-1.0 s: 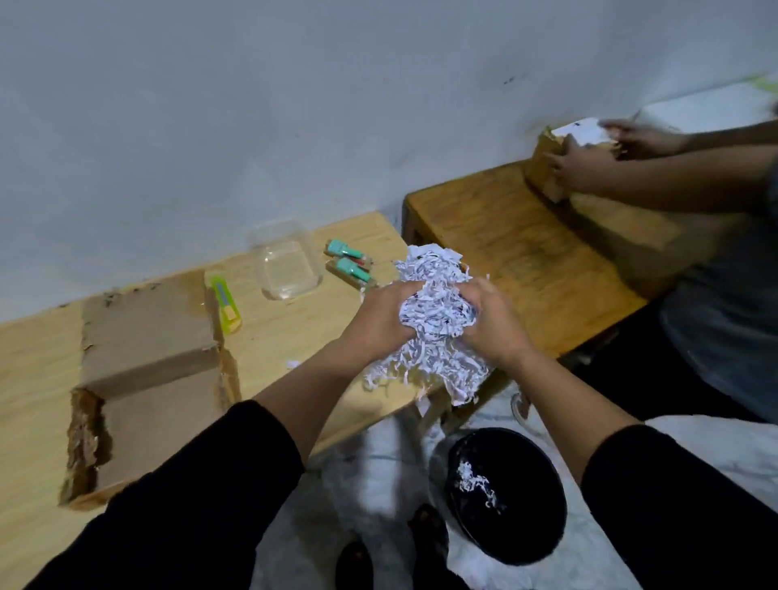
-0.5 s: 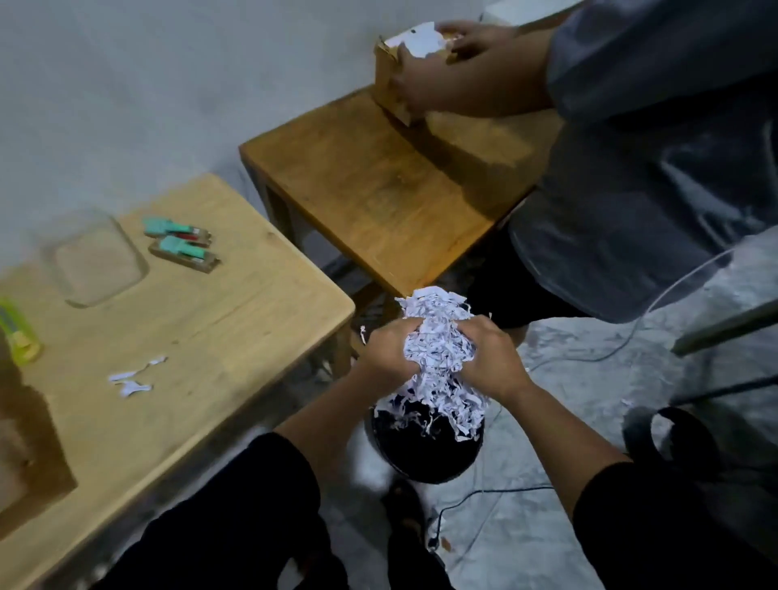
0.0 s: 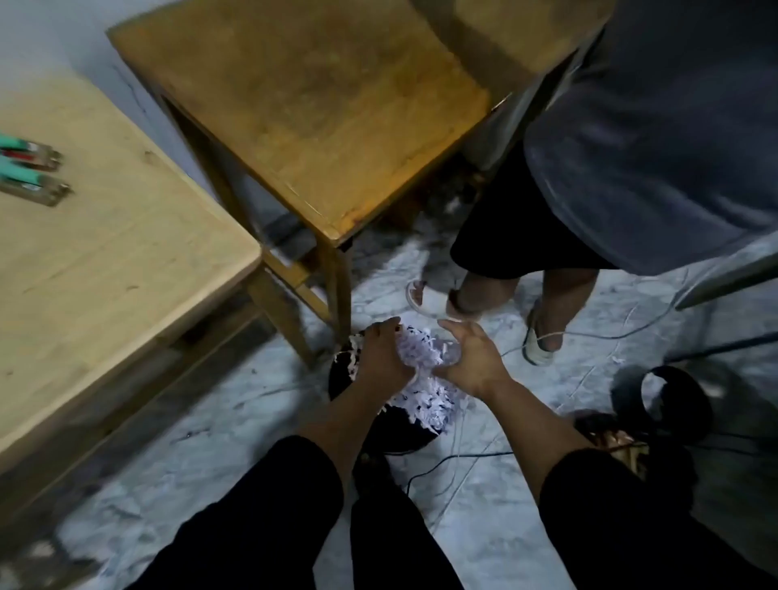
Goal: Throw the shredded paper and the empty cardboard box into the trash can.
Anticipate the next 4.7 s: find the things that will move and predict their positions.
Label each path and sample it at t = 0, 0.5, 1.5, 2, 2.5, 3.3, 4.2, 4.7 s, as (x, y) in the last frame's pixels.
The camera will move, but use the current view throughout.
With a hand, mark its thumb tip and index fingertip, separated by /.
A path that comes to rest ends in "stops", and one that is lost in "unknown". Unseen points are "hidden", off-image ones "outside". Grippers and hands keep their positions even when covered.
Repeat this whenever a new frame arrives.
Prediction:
bunch of white shredded paper: (419, 375) (392, 387) stops
small white paper scraps: outside outside outside outside outside (208, 283) hidden hidden
left hand: (407, 365)/(397, 319) (412, 314)/(399, 285) outside outside outside (163, 333)/(157, 299) (211, 332)/(213, 321) outside
right hand: (433, 369)/(440, 319) (431, 317)/(442, 281) outside/(13, 335) outside outside (219, 293)/(226, 298) (299, 308)/(320, 254) outside

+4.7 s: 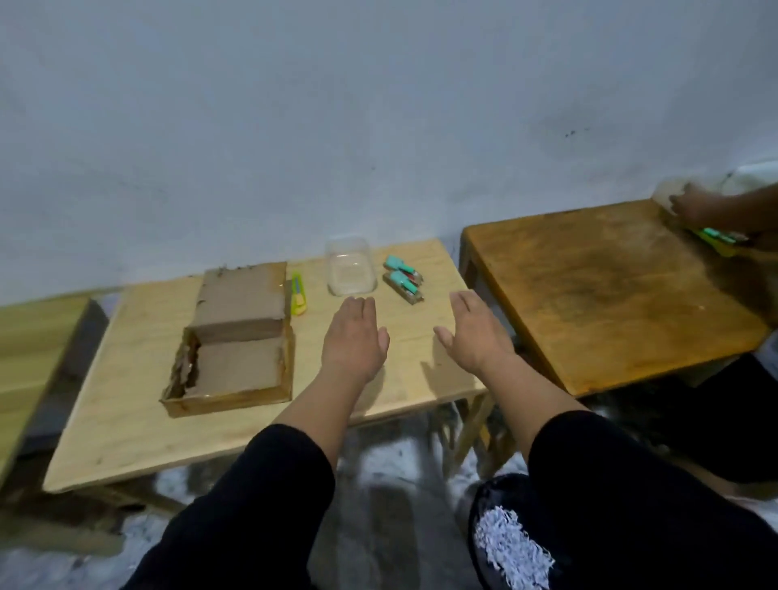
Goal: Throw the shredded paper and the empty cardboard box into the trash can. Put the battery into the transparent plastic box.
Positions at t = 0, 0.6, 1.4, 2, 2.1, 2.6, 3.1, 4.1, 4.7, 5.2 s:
open brown cardboard box: (236, 343) (258, 342) (299, 303) (507, 321) (546, 350) (606, 477) (527, 540) (527, 540) (527, 540) hidden
pair of teal-topped batteries: (402, 279) (402, 279) (402, 279) (402, 279) (402, 279) (402, 279) (402, 279) (402, 279) (402, 279) (388, 267)
left hand: (382, 322)/(367, 296) (206, 383)/(165, 349) (217, 359)/(185, 309) (432, 384)/(418, 309) (476, 413)/(467, 334) (583, 517)/(576, 442) (611, 495)/(608, 451) (454, 251)/(440, 220) (343, 285)/(315, 262) (349, 279)/(336, 266)
right hand: (434, 322)/(452, 286) (244, 384)/(284, 333) (246, 357)/(297, 309) (463, 400)/(535, 370) (511, 434)/(588, 410) (624, 558)/(692, 549) (649, 538)/(693, 518) (494, 251)/(515, 217) (394, 300)/(414, 258) (386, 281)/(394, 247)

